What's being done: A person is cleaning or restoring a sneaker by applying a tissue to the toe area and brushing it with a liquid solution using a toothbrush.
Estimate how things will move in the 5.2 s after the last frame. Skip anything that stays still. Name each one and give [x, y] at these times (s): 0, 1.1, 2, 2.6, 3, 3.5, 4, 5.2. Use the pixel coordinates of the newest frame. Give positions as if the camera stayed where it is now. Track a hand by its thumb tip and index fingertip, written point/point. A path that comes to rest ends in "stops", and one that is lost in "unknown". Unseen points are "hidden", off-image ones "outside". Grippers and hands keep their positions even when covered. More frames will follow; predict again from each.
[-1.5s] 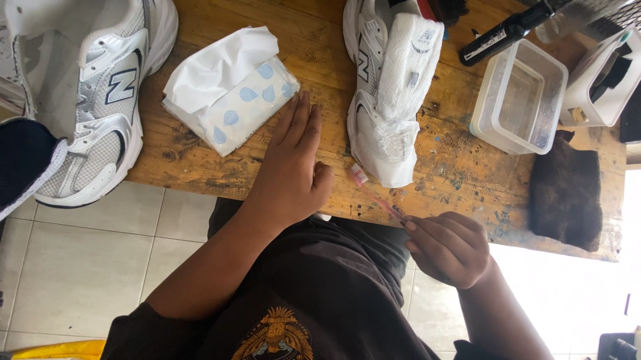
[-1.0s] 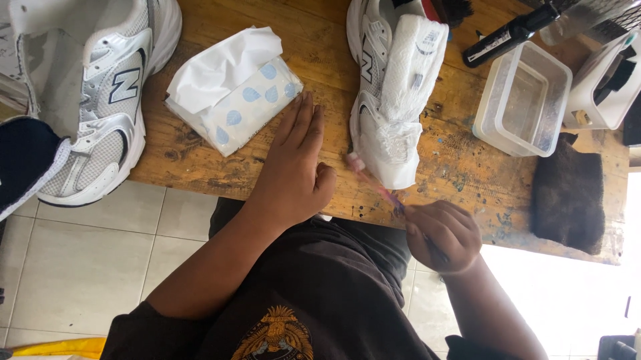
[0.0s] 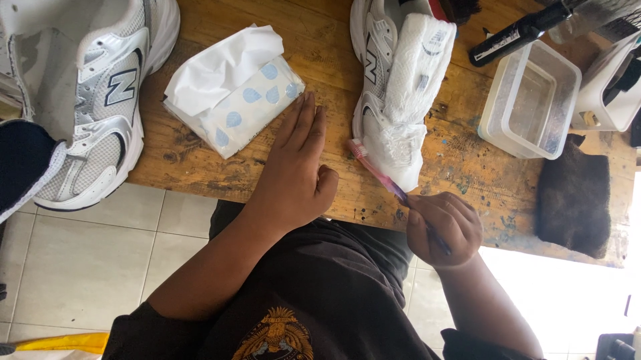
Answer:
pink and purple toothbrush: [396, 191] [382, 197] [393, 210] [403, 213] [428, 179] [423, 175] [422, 178] [424, 191]
right hand: [416, 209]/[414, 208] [390, 224]/[391, 218] [404, 242]/[409, 235] [426, 244]/[429, 242] [457, 196]/[449, 192] [438, 188]/[445, 189] [442, 194]/[443, 187] [455, 207]/[455, 209]

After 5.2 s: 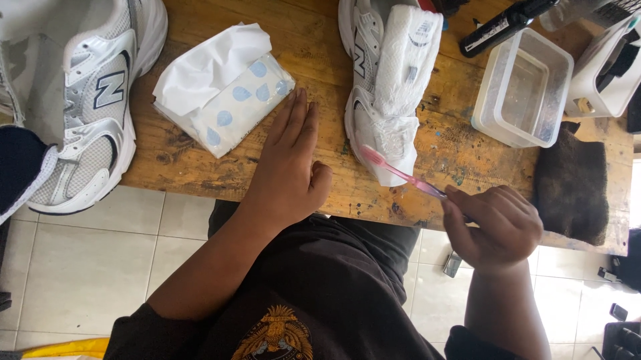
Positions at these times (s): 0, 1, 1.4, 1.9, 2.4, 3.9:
pink and purple toothbrush: [418, 183] [420, 202] [409, 204] [423, 199] [434, 206] [543, 138]
right hand: [449, 198]/[449, 199] [441, 211]/[449, 215] [426, 215]/[438, 219] [443, 207]/[448, 209] [457, 216]/[464, 218] [551, 164]/[559, 153]

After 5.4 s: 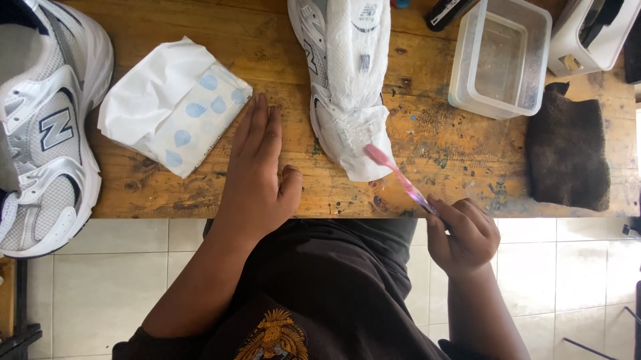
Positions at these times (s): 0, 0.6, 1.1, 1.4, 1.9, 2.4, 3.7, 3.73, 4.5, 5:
pink and purple toothbrush: [411, 189] [412, 192] [407, 195] [412, 194] [409, 192] [402, 191] [388, 190] [388, 190] [379, 194] [395, 190]
right hand: [431, 213]/[434, 202] [438, 204]/[440, 199] [433, 204]/[433, 200] [439, 202]/[440, 199] [435, 196]/[437, 197] [433, 191]/[432, 194] [414, 206]/[415, 202] [413, 204]/[415, 200] [399, 204]/[402, 207] [422, 196]/[423, 195]

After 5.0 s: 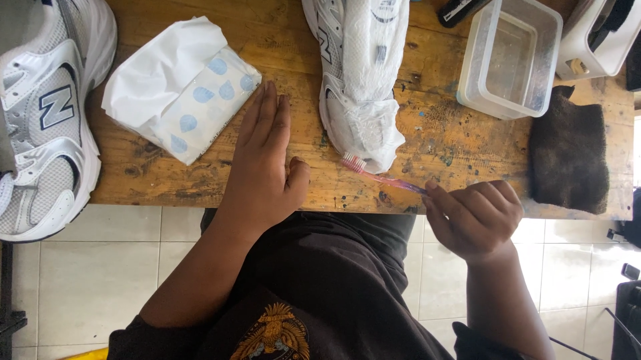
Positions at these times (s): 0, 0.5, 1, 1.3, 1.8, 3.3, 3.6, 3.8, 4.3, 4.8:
pink and purple toothbrush: [401, 184] [409, 180] [391, 208] [369, 203] [378, 193] [380, 173] [392, 167] [408, 156] [415, 152] [419, 149]
right hand: [428, 191]/[429, 189] [436, 190]/[434, 184] [388, 237]/[372, 231] [366, 225]/[355, 225] [374, 212]/[363, 215] [377, 192]/[359, 193] [390, 188]/[370, 187] [402, 187]/[389, 183] [429, 178]/[427, 167] [433, 175]/[432, 162]

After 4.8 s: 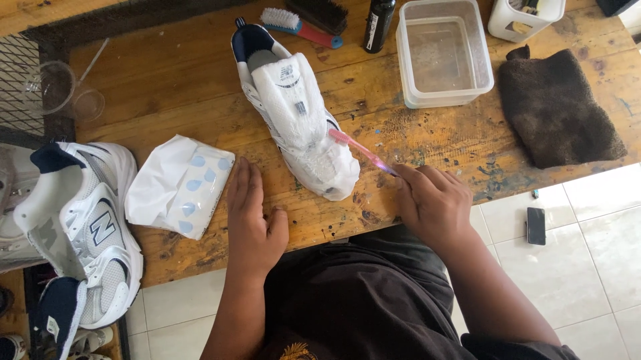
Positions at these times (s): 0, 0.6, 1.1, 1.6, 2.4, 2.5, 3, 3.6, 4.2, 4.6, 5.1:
pink and purple toothbrush: [379, 163] [376, 163] [380, 170] [391, 164] [385, 148] [391, 147] [383, 153] [393, 151] [389, 160] [383, 162] [380, 160]
right hand: [398, 181]/[396, 169] [395, 182]/[392, 171] [398, 187]/[395, 175] [414, 176]/[422, 166] [417, 143]/[410, 144] [425, 142]/[416, 142] [415, 147]/[408, 148] [424, 146]/[420, 149] [422, 152]/[417, 157] [413, 157]/[408, 160] [416, 155]/[408, 155]

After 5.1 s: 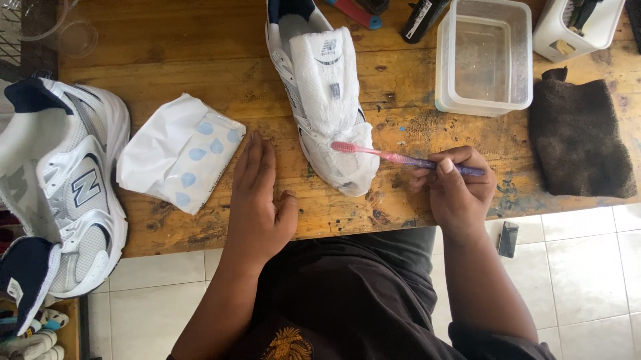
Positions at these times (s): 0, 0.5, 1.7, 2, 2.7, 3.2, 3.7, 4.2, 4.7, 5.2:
pink and purple toothbrush: [405, 160] [399, 162] [421, 171] [423, 168] [422, 171] [423, 171] [436, 170] [452, 162] [387, 213] [420, 212]
right hand: [445, 162]/[434, 160] [435, 164]/[426, 164] [459, 163]/[450, 170] [465, 159]/[456, 161] [466, 161]/[452, 164] [468, 160]/[457, 165] [481, 162]/[469, 169] [499, 187]/[488, 182] [397, 256]/[398, 222] [420, 246]/[422, 231]

